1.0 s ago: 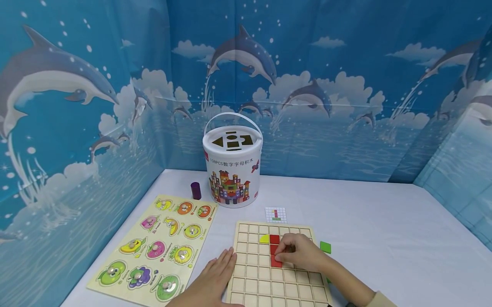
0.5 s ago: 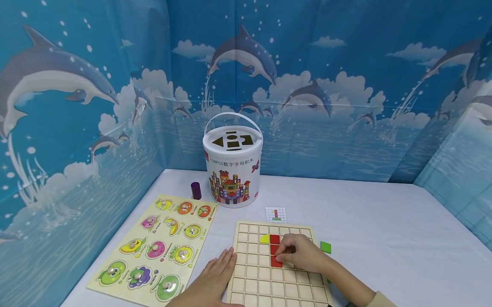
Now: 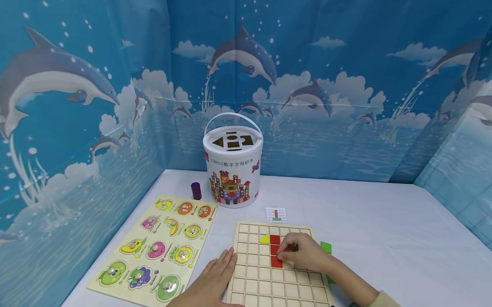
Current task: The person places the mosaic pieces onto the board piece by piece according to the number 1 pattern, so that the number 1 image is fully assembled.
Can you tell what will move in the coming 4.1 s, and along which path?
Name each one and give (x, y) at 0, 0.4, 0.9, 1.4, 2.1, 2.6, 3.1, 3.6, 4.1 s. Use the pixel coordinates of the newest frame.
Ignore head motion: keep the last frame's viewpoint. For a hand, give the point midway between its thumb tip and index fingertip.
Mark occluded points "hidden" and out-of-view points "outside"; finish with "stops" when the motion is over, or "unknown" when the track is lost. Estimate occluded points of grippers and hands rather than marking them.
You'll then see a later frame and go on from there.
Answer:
right hand: (285, 256) (295, 253) (310, 251) (324, 247) (332, 244) stops

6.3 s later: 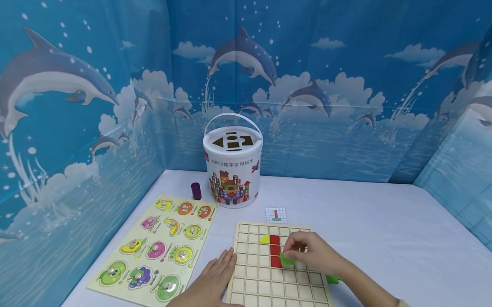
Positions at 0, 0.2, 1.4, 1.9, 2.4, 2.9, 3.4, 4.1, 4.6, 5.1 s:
green square mosaic tile: (287, 259) (282, 260) (264, 273) stops
right hand: (290, 255) (287, 257) (268, 270) (269, 271) (269, 271) (269, 271) (274, 268) (294, 262) (313, 253) (328, 252)

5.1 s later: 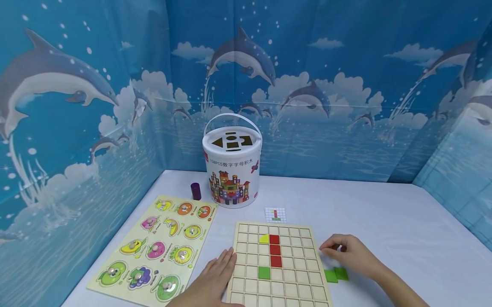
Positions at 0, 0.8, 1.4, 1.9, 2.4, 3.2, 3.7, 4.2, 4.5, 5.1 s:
green square mosaic tile: (341, 274) (341, 274) (341, 270) (342, 270) (338, 267) (319, 263) (307, 264) (296, 266) (290, 267) (277, 272)
right hand: (328, 251) (342, 268) (343, 268) (341, 261) (338, 257) (320, 255) (308, 255) (296, 258) (290, 260) (281, 267)

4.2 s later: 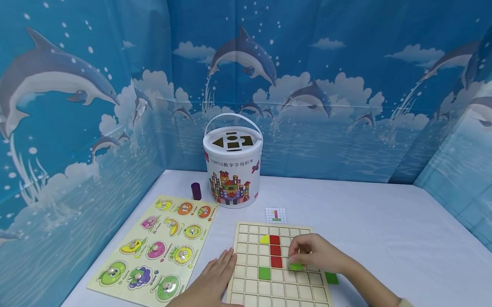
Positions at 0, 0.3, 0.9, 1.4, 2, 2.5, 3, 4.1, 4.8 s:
green square mosaic tile: (297, 267) (290, 268) (278, 272) stops
right hand: (297, 259) (291, 261) (281, 267) (281, 271) (280, 272) (282, 273) (284, 272) (309, 268) (325, 263)

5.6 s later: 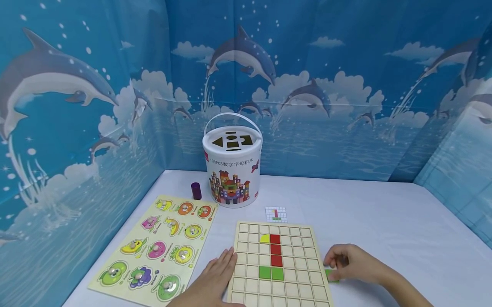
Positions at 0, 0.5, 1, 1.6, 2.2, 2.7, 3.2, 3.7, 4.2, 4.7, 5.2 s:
green square mosaic tile: (331, 275) (332, 275) (333, 277) (331, 278) (317, 279) (308, 278) (300, 273) (292, 270) (290, 273) stops
right hand: (334, 270) (336, 274) (335, 271) (336, 271) (322, 273) (313, 270) (304, 266) (297, 264) (295, 268) (296, 271) (297, 274)

